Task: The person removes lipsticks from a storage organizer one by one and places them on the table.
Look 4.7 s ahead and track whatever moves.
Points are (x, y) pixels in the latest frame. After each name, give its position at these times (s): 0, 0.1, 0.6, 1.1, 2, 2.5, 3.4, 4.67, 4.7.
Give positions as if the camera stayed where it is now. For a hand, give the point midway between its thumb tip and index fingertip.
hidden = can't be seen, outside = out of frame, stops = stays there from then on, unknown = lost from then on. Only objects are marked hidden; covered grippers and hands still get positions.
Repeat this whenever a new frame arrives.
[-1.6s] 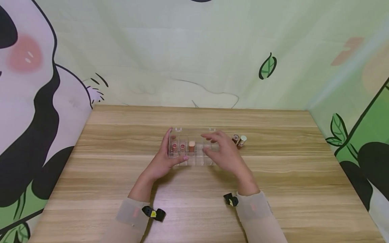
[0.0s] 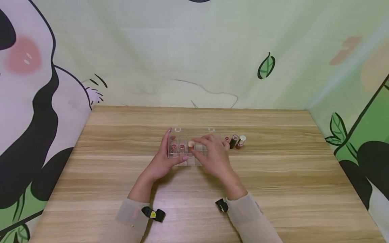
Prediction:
right hand: (190, 144) (190, 144) (188, 144) (188, 144) (188, 145) (188, 145) (191, 141) (196, 136) (196, 136)

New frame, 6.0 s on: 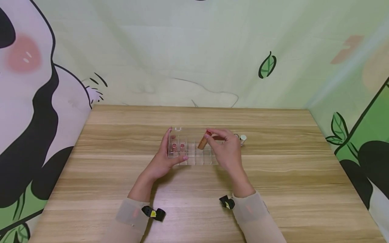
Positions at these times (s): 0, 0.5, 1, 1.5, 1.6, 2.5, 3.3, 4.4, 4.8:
orange-brown lipstick tube: (204, 141) (206, 142) (208, 142) (210, 142) (210, 142) (217, 141) (219, 140) (224, 138) (225, 138)
right hand: (203, 132) (206, 132) (208, 131) (209, 133) (210, 133) (216, 131) (219, 131) (226, 131) (227, 131)

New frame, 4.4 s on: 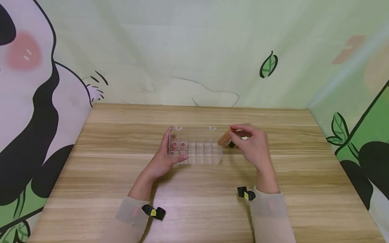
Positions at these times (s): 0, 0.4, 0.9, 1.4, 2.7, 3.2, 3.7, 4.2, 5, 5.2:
orange-brown lipstick tube: (225, 138) (226, 138) (228, 138) (230, 138) (233, 139) (232, 141) (232, 142) (230, 144) (229, 147) (228, 148)
right hand: (226, 130) (227, 130) (229, 130) (231, 130) (233, 132) (232, 134) (230, 136) (229, 137) (227, 140) (226, 141)

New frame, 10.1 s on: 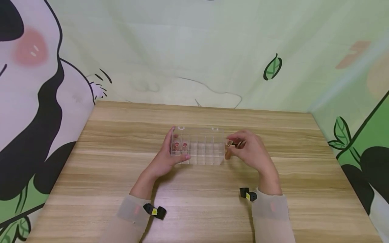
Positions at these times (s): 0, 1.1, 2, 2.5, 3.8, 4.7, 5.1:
right hand: (223, 142) (211, 144) (205, 143) (201, 141) (197, 143) (192, 144) (190, 143)

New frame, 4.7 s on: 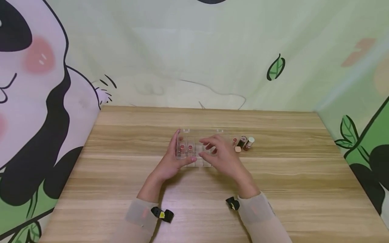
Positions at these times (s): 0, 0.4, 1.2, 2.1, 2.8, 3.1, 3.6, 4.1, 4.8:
right hand: (197, 146) (195, 145) (189, 145) (186, 144) (187, 144) (187, 144) (188, 143) (188, 141) (189, 138)

